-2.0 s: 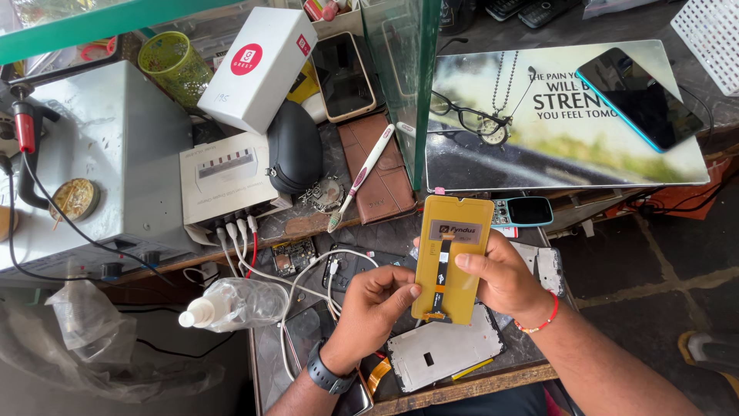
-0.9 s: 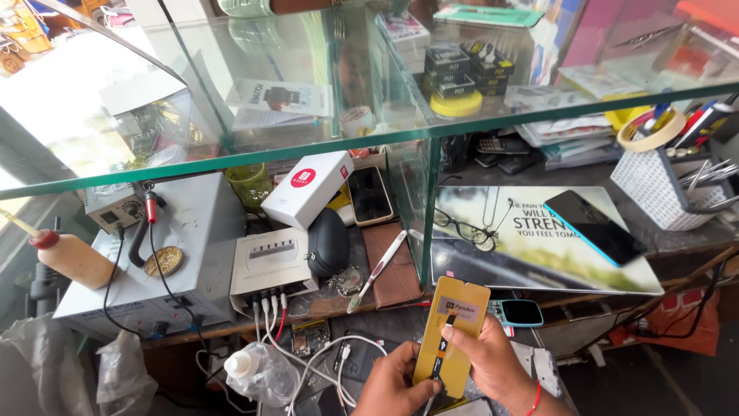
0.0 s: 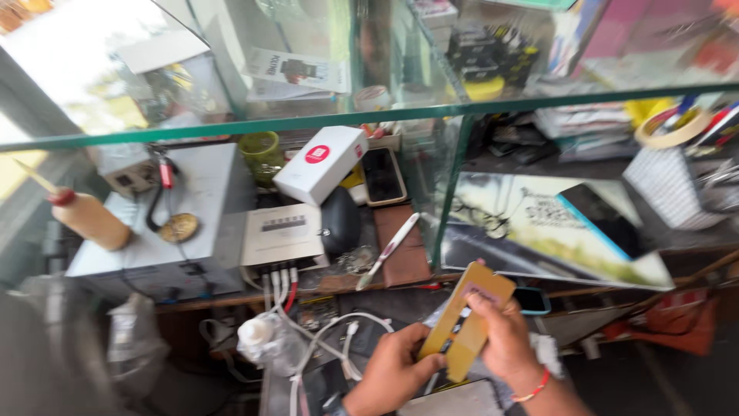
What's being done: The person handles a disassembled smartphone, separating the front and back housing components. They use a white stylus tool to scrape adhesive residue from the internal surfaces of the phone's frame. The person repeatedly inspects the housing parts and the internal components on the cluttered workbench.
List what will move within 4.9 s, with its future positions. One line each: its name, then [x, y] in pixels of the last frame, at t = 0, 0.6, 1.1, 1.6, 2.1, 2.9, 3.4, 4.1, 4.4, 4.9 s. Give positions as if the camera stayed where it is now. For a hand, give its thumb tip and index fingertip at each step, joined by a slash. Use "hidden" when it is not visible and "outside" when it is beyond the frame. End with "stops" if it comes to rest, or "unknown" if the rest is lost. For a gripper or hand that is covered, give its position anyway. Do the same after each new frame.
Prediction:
yellow-backed replacement phone screen: [466, 321] [456, 311] [442, 339] [431, 351] [418, 352] [432, 369] [430, 361] [416, 349] [398, 333] [409, 342]
bubble wrap sleeve: hidden [450, 307] [450, 307] [450, 307] [450, 307] [450, 307] [450, 307] [450, 307] [469, 326] [467, 342]
left hand: [442, 360]/[436, 350] [429, 345]/[419, 351] [405, 332]/[445, 332] [402, 330]/[449, 346] [381, 323]/[444, 341] [397, 345]/[452, 372] [392, 338]/[443, 359] [379, 329]/[438, 358] [369, 327]/[422, 329] [411, 361]/[431, 344]
right hand: [476, 297]/[470, 277] [468, 287]/[459, 275] [455, 313]/[443, 309] [440, 327]/[427, 322] [445, 320]/[428, 318] [434, 326]/[439, 339] [442, 332]/[429, 328] [451, 322]/[449, 316] [444, 339]/[451, 298] [448, 337]/[448, 288]

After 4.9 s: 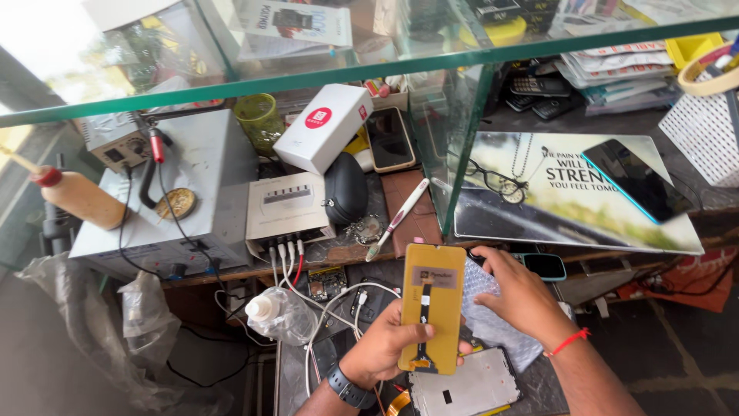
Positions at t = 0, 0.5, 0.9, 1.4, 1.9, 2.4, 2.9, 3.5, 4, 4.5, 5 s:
yellow-backed replacement phone screen: [432, 309] [422, 309] [397, 288] [369, 278] [383, 288] [387, 290] [380, 281] [468, 285] [459, 276] [474, 278] [578, 216]
bubble wrap sleeve: [491, 310] [490, 293] [484, 305] [466, 289] [446, 310] [446, 316] [439, 309] [480, 286] [469, 271] [480, 274] [577, 217]
left hand: [434, 327]/[456, 310] [430, 328]/[440, 305] [413, 302]/[417, 281] [389, 292]/[378, 273] [411, 297]/[409, 285] [420, 305]/[417, 294] [385, 290]/[328, 252] [440, 300]/[441, 262] [412, 289]/[400, 269] [423, 300]/[405, 267] [436, 298]/[424, 265]
right hand: [476, 301]/[476, 252] [494, 276]/[499, 249] [499, 287]/[501, 258] [475, 294]/[473, 267] [464, 307]/[456, 284] [461, 309]/[455, 285] [455, 302]/[452, 276] [480, 298]/[479, 274] [473, 299]/[470, 265] [488, 289]/[486, 259] [566, 220]/[567, 199]

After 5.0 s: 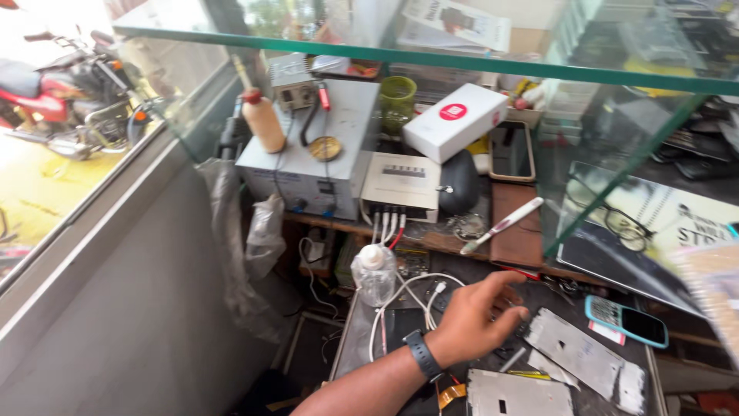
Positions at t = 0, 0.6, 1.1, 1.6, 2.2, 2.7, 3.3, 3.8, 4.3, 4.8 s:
yellow-backed replacement phone screen: [712, 289] [699, 258] [685, 226] [715, 256] stops
bubble wrap sleeve: [712, 289] [699, 258] [685, 226] [717, 257] stops
silver phone frame with copper-covered circuit board: [518, 395] [518, 395] [518, 395] [539, 402] [538, 314] [570, 321] [587, 306] [655, 318] [668, 317] [551, 318]
silver phone frame with blue patch and black pads: [583, 358] [583, 358] [583, 358] [583, 358] [583, 358] [583, 358] hidden hidden [529, 285] [514, 276]
white paper scrap: [552, 369] [552, 369] [552, 369] [552, 369] [552, 369] hidden hidden hidden [513, 301] [500, 304]
left hand: [524, 313]/[519, 277] [513, 318]/[512, 300] [508, 325]/[496, 316] [529, 381]/[543, 361] [506, 304]/[511, 288] [518, 317]/[521, 319] [542, 374]/[552, 340] [567, 331]/[568, 323] [506, 277]/[508, 272] [492, 283]/[495, 277]

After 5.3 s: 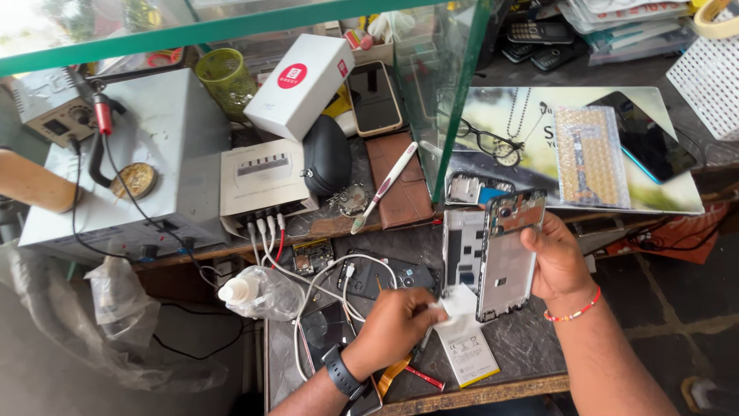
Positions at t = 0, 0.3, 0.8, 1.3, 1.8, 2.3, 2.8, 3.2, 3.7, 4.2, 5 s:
silver phone frame with copper-covered circuit board: [509, 257] [504, 262] [449, 306] [451, 297] [449, 296] [480, 267] [466, 277] [472, 277] [459, 275] [454, 274] [446, 272]
silver phone frame with blue patch and black pads: [465, 239] [461, 246] [409, 306] [409, 299] [407, 296] [407, 282] [408, 291] [413, 293] [402, 295] [397, 301] [403, 286]
white paper scrap: [457, 307] [465, 348] stops
left hand: [442, 317]/[437, 312] [445, 342]/[452, 324] [376, 266]/[385, 252] [391, 280]/[384, 249] [387, 279]/[384, 246] [375, 273]/[369, 239] [377, 279]/[371, 246] [382, 276]/[377, 245] [365, 277]/[362, 243] [358, 278]/[354, 245] [379, 266]/[374, 235]
right hand: [527, 234]/[510, 225] [524, 238]/[508, 227] [458, 281]/[441, 278] [462, 278]/[449, 273] [461, 279]/[445, 275] [490, 253]/[475, 243] [475, 262]/[459, 254] [480, 261]/[463, 252] [464, 257]/[447, 248] [458, 252]/[442, 242] [449, 248]/[434, 237]

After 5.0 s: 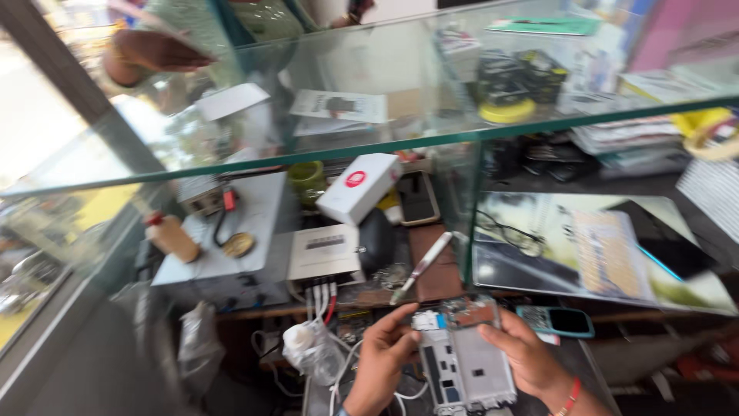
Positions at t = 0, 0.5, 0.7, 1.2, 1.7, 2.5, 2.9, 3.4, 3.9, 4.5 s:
silver phone frame with copper-covered circuit board: [480, 352] [500, 359] [492, 366] [479, 360] [467, 360] [475, 364] [471, 359] [474, 354] [485, 355] [484, 356]
silver phone frame with blue patch and black pads: [439, 361] [438, 364] [440, 374] [438, 374] [426, 369] [435, 375] [430, 371] [429, 366] [427, 361] [430, 359]
left hand: [418, 335]/[416, 308] [418, 341]/[423, 333] [419, 344]/[423, 345] [416, 335]/[418, 342] [407, 335]/[416, 344] [411, 336]/[421, 340] [411, 336]/[418, 348] [405, 331]/[410, 343] [401, 328]/[408, 335] [406, 330]/[410, 338]
right hand: [483, 329]/[469, 317] [497, 337]/[485, 322] [494, 341]/[482, 327] [479, 335]/[465, 323] [471, 337]/[455, 324] [474, 341]/[459, 325] [475, 337]/[462, 323] [479, 332]/[463, 319] [492, 336]/[476, 326] [491, 338]/[477, 326]

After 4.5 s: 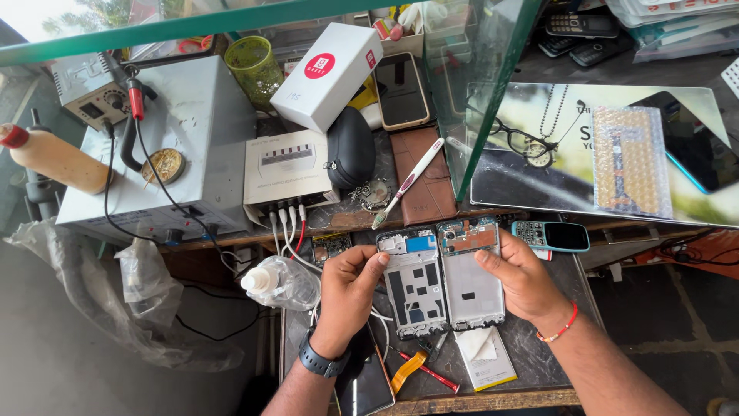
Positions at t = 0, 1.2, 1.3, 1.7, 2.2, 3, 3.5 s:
silver phone frame with blue patch and black pads: [413, 283] [410, 283] [411, 286] [410, 286] [407, 286] [397, 296] [397, 299]
left hand: [386, 255]/[390, 262] [381, 261]/[385, 266] [381, 261]/[386, 266] [381, 257]/[388, 263] [380, 256]/[386, 265] [368, 260]/[375, 267] [370, 260]/[377, 265]
right hand: [480, 255]/[465, 242] [476, 261]/[462, 248] [476, 261]/[462, 247] [477, 264]/[464, 246] [475, 282]/[453, 254] [477, 275]/[458, 250] [469, 267]/[464, 239]

